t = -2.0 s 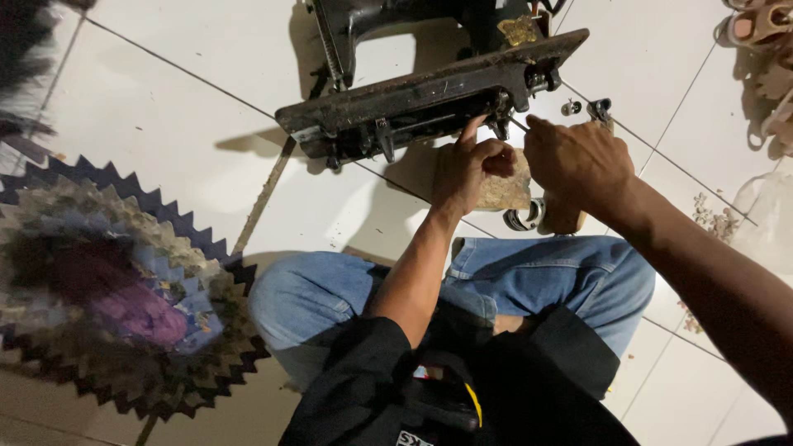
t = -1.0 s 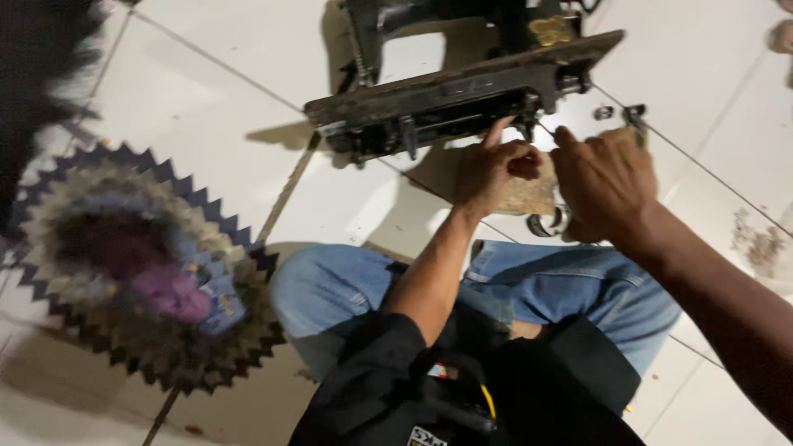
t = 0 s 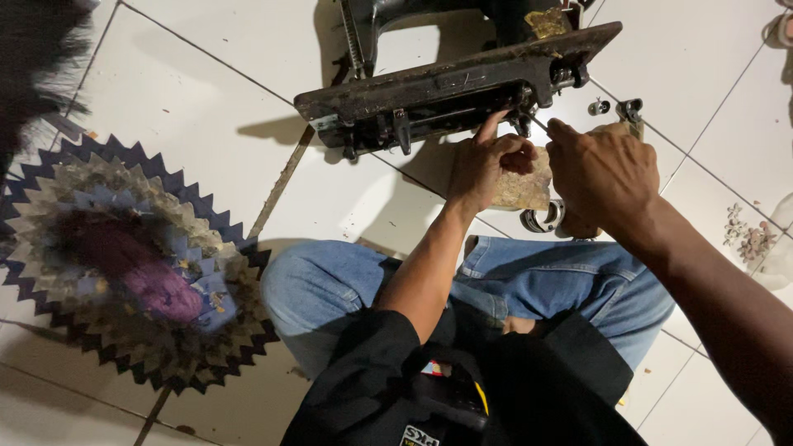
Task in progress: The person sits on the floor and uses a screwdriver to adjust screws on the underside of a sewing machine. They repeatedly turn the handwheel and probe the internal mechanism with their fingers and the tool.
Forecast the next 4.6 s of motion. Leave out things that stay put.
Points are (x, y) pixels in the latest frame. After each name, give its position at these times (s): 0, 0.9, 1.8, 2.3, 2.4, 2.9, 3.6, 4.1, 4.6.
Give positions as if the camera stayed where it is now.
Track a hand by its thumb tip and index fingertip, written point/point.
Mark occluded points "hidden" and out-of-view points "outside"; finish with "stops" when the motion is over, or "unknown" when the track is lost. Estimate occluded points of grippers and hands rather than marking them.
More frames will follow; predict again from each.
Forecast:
red and purple handled screwdriver: (545, 129) (539, 161) (527, 168) (530, 166) (527, 166) (534, 158) (538, 150) (537, 140) (539, 144)
left hand: (516, 134)/(516, 107) (456, 119)/(461, 125) (449, 120)/(454, 123) (452, 120)/(455, 122) (453, 120)/(454, 122) (474, 121)/(499, 142) (473, 123)/(506, 150) stops
right hand: (554, 143)/(555, 134) (543, 174)/(548, 163) (531, 180)/(539, 171) (533, 178)/(541, 169) (531, 177)/(538, 165) (541, 172)/(545, 155) (547, 160)/(546, 147) (547, 151)/(543, 147) (549, 152)/(546, 144)

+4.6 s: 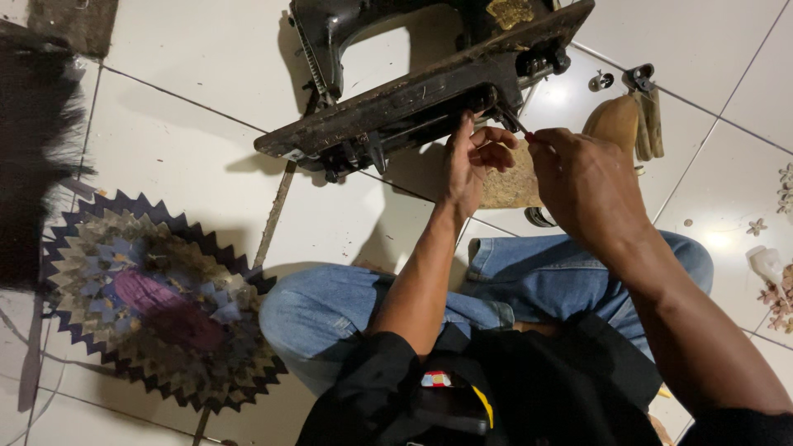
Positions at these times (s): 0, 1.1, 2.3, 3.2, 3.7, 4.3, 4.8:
red and purple handled screwdriver: (528, 136) (528, 135) (531, 148) (498, 186) stops
left hand: (464, 117)/(507, 142) (461, 121)/(509, 144) (472, 135)/(482, 138) (343, 160)/(340, 154) (347, 159)/(348, 154) (349, 156)/(353, 164) (346, 158)/(353, 164)
right hand: (536, 147)/(534, 136) (538, 146)/(535, 138) (538, 165)/(539, 156) (490, 106)/(492, 101) (487, 102)/(493, 96) (489, 106)/(490, 109) (484, 107)/(485, 109)

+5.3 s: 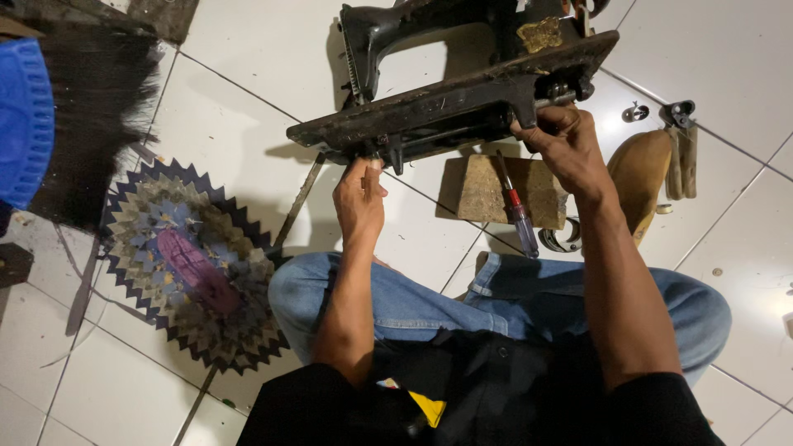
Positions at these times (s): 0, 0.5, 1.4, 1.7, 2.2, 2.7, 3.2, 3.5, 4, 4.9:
black sewing machine handwheel: (595, 6) (595, 6) (595, 6) (595, 6) (595, 6) (595, 6) (595, 6) (595, 6) outside outside
left hand: (376, 159)/(383, 168) (375, 160)/(384, 166) (376, 161)/(382, 164) (374, 162)/(381, 162) (373, 163)/(381, 165) (374, 164)/(380, 164) (364, 165)/(359, 144) (361, 165)/(358, 141) (358, 166)/(363, 159) (348, 164)/(365, 160)
right hand: (516, 127)/(517, 130) (516, 127)/(519, 133) (516, 127)/(522, 135) (516, 127)/(521, 135) (515, 125)/(519, 130) (514, 125)/(516, 129) (525, 137)/(536, 121) (626, 52)/(625, 63) outside outside/(616, 0)

